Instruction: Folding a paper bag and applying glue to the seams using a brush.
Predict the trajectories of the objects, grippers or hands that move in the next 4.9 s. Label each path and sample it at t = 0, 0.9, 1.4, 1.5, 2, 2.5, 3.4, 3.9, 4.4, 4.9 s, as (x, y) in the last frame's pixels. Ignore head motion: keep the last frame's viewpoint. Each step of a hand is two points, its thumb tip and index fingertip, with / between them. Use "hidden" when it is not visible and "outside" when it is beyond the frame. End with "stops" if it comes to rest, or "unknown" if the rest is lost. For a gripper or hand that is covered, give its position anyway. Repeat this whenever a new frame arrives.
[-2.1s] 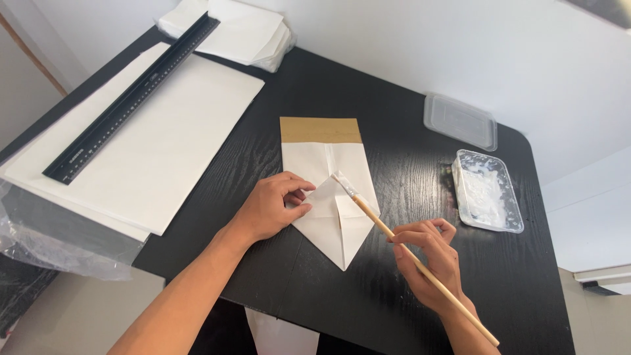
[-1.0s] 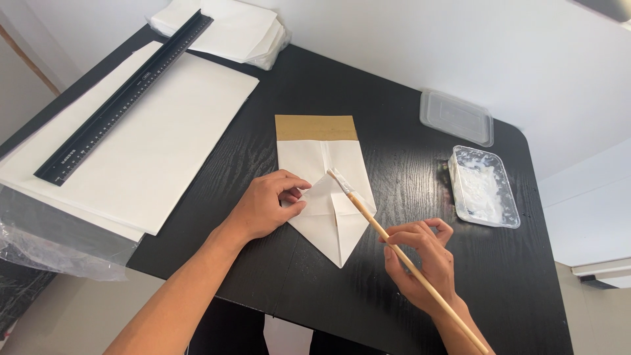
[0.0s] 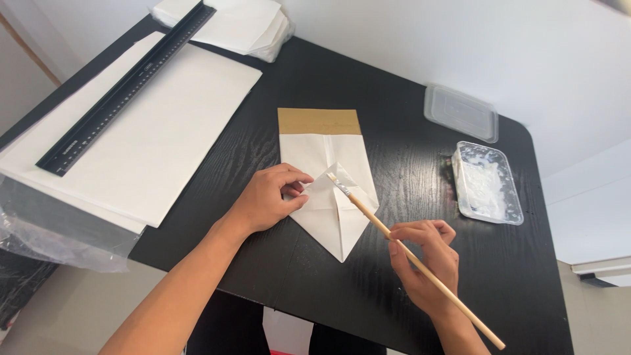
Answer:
wooden glue brush: (415, 260) (419, 259) (423, 260) (424, 260) (429, 261) (430, 260) (427, 260) (428, 261) (413, 260) (402, 261)
right hand: (393, 241)/(393, 241) (394, 240)/(394, 237) (396, 240)/(395, 237) (397, 240)/(397, 237) (400, 240)/(398, 237) (402, 239)/(400, 236) (403, 241)/(397, 238) (403, 242)/(404, 233) (388, 241)/(390, 236) (376, 245)/(377, 241)

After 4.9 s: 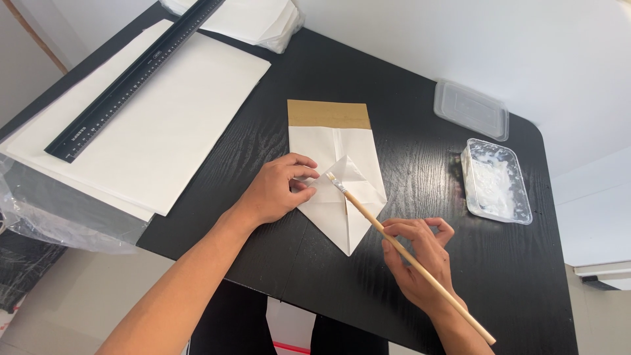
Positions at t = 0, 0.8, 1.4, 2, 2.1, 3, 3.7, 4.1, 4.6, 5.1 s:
wooden glue brush: (410, 257) (408, 256) (410, 254) (410, 255) (410, 253) (409, 258) (413, 254) (412, 252) (410, 258) (476, 230)
right hand: (385, 240)/(386, 236) (385, 239)/(384, 235) (388, 236)/(387, 232) (384, 238)/(383, 235) (387, 236)/(386, 233) (387, 239)/(382, 239) (391, 234)/(385, 233) (394, 234)/(386, 232) (386, 239)/(381, 239) (449, 219)/(447, 207)

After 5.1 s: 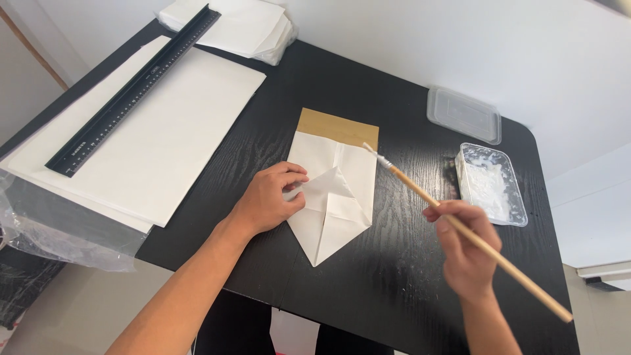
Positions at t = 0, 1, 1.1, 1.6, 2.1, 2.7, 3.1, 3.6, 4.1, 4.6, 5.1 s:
wooden glue brush: (467, 233) (456, 171) (455, 170) (466, 146) (458, 158) (441, 158) stops
right hand: (441, 222)/(439, 210) (447, 168)/(438, 169) (443, 168)/(434, 169) (457, 147)/(448, 143) (446, 156)/(443, 154) (428, 156)/(421, 157) (427, 156)/(420, 160) (430, 156)/(423, 160) stops

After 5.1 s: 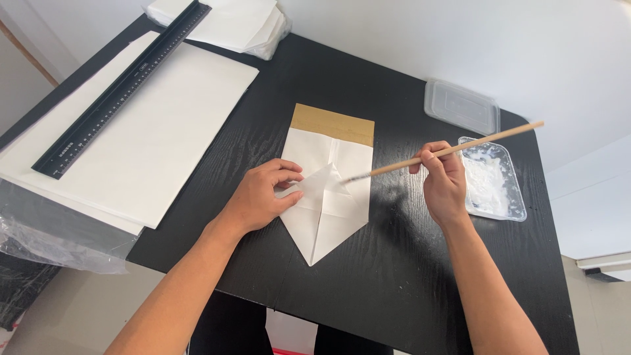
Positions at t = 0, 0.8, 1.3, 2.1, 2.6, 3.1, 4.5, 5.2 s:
wooden glue brush: (441, 153) (439, 154) (440, 154) (590, 216) (538, 241) stops
right hand: (427, 150)/(419, 154) (427, 149)/(418, 150) (428, 151)/(419, 155) (554, 195)/(555, 193) (525, 248)/(548, 225) unknown

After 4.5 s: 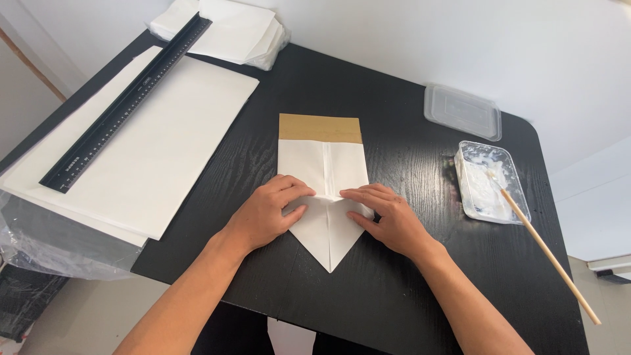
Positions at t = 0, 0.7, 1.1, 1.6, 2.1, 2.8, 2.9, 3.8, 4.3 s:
left hand: (306, 206)/(313, 195) (308, 207)/(315, 196) (309, 208)/(313, 191) (314, 210)/(315, 187) (311, 209)/(315, 191) (309, 211)/(316, 198) (307, 210)/(317, 203) (312, 215)/(320, 219) (310, 210)/(315, 217)
right hand: (350, 212)/(341, 194) (353, 214)/(346, 192) (355, 207)/(351, 182) (351, 214)/(348, 188) (350, 215)/(346, 183) (349, 213)/(339, 201) (350, 213)/(340, 205) (349, 219)/(336, 222) (349, 219)/(336, 224)

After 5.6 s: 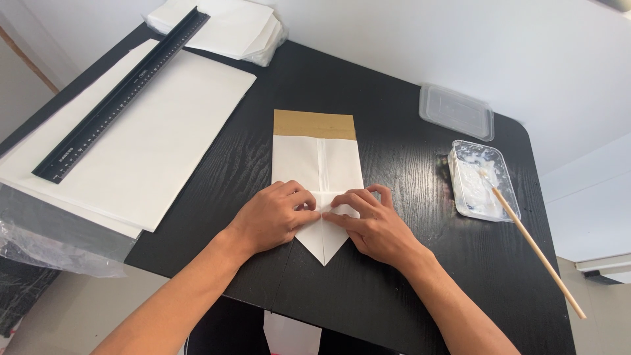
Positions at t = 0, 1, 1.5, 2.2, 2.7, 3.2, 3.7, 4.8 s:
left hand: (309, 213)/(314, 218) (288, 200)/(303, 211) (285, 205)/(308, 218) (297, 203)/(306, 212) (301, 203)/(313, 213) (293, 235)/(301, 228) (296, 254)/(306, 239) (294, 258)/(322, 254)
right hand: (346, 218)/(328, 219) (356, 209)/(338, 207) (347, 215)/(330, 215) (350, 209)/(330, 208) (349, 212)/(326, 213) (370, 238)/(351, 218) (367, 245)/(353, 221) (358, 264)/(333, 256)

